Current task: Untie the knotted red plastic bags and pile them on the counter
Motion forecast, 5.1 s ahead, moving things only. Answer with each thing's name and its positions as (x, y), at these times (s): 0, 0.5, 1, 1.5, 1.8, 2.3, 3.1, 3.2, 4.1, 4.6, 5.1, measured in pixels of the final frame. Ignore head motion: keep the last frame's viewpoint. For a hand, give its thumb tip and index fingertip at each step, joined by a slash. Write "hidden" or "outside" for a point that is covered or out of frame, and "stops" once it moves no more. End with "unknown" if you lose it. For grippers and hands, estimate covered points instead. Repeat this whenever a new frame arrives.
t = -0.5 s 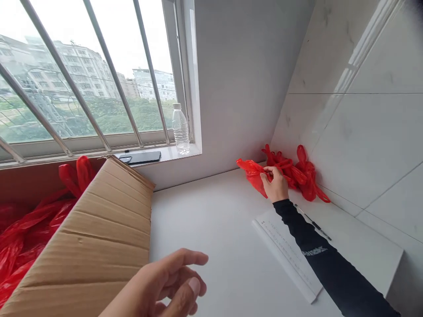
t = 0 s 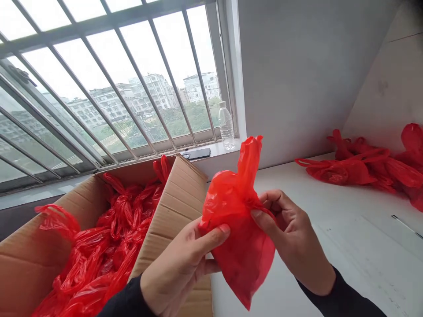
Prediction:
knotted red plastic bag: (238, 229) (227, 213) (230, 227) (228, 230) (232, 225) (232, 224) (232, 220) (233, 214) (235, 211) (229, 211) (234, 210)
left hand: (233, 223)/(240, 218) (224, 226)/(226, 206) (226, 225)/(229, 211) (237, 236)/(234, 222) (236, 259)/(235, 227) (234, 231)/(235, 212) (209, 207)/(217, 204) (212, 211)/(218, 209) (236, 225)/(229, 234) (228, 226)/(232, 228) (243, 245)/(236, 231)
right hand: (255, 209)/(254, 205) (248, 214)/(240, 195) (250, 204)/(239, 201) (243, 238)/(237, 208) (246, 225)/(241, 200) (246, 220)/(241, 204) (244, 227)/(241, 219) (246, 220)/(243, 213) (245, 220)/(238, 214) (243, 225)/(236, 220) (246, 219)/(239, 214)

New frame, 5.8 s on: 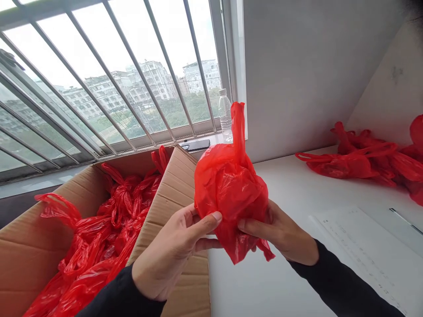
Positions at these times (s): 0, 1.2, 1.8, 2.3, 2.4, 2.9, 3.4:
knotted red plastic bag: (231, 198) (230, 206) (229, 205) (224, 201) (224, 201) (219, 197) (207, 199)
left hand: (225, 212)/(233, 205) (220, 205)/(230, 213) (232, 218)/(233, 212) (214, 200)/(221, 200) (215, 202)/(221, 202) (208, 198)/(218, 197) (207, 195)/(216, 185)
right hand: (239, 223)/(237, 215) (244, 208)/(240, 210) (244, 207)/(237, 208) (243, 230)/(233, 199) (246, 216)/(236, 197) (249, 228)/(235, 186) (245, 241)/(221, 217)

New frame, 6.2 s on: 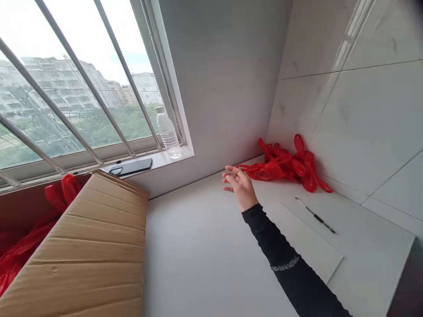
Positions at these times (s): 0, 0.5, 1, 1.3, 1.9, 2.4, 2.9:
knotted red plastic bag: (268, 171) (260, 171) (206, 184) (142, 246) (118, 292) (114, 305) (111, 300)
right hand: (228, 177)/(227, 169) (263, 172)/(263, 171) (228, 179)/(233, 179) (204, 212)/(206, 208) (151, 270)/(147, 234) (154, 256)/(135, 253) (155, 249)/(133, 254)

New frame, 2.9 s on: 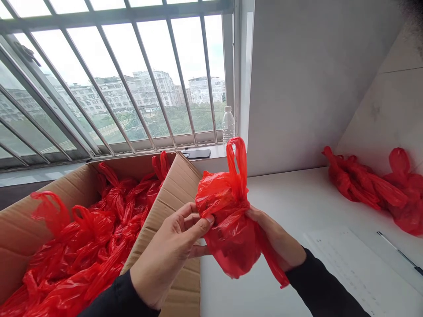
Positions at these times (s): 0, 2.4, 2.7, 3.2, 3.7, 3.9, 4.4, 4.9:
knotted red plastic bag: (228, 224) (227, 220) (239, 227) (232, 225) (230, 217) (227, 223) (227, 224) (217, 212)
left hand: (220, 216)/(215, 201) (204, 202)/(211, 198) (226, 215)/(224, 204) (221, 214)/(217, 207) (231, 221)/(234, 213) (212, 207)/(218, 209) (214, 205)/(215, 204) (208, 200)/(204, 191)
right hand: (246, 206)/(228, 204) (315, 261)/(296, 236) (249, 217)/(237, 209) (249, 208)/(236, 204) (234, 246)/(231, 206) (246, 228)/(242, 203) (242, 225)/(242, 206) (229, 247)/(235, 202)

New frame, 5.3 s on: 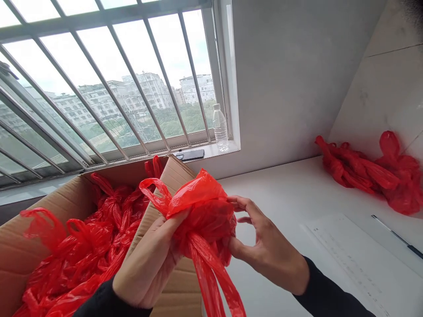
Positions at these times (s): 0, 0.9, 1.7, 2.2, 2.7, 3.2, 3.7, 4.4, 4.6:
knotted red plastic bag: (204, 220) (209, 219) (216, 225) (240, 233) (233, 252) (231, 241) (214, 222) (208, 210) (207, 209)
left hand: (198, 206)/(200, 195) (198, 208)/(200, 194) (219, 235)/(221, 218) (221, 241)/(226, 212) (216, 219)/(212, 217) (230, 258)/(231, 253) (203, 210)/(209, 217) (195, 200)/(205, 196) (194, 201)/(201, 197)
right hand: (228, 240)/(226, 203) (224, 250)/(226, 197) (231, 239)/(228, 209) (239, 210)/(234, 216) unknown

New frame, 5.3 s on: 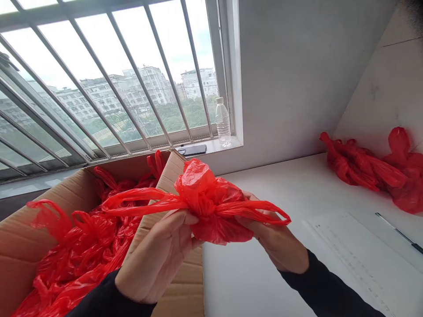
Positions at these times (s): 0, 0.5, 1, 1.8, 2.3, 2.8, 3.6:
knotted red plastic bag: (214, 206) (215, 215) (213, 213) (213, 211) (214, 215) (220, 218) (75, 214)
left hand: (204, 212)/(200, 213) (218, 226)/(220, 200) (215, 201)/(218, 196) (208, 201)/(211, 185) (215, 207)/(222, 195) unknown
right hand: (238, 211)/(231, 193) (243, 205)/(226, 195) (230, 227)/(227, 199) (242, 204)/(237, 201) (235, 214)/(233, 194) (230, 224)/(232, 201) (248, 213)/(240, 198)

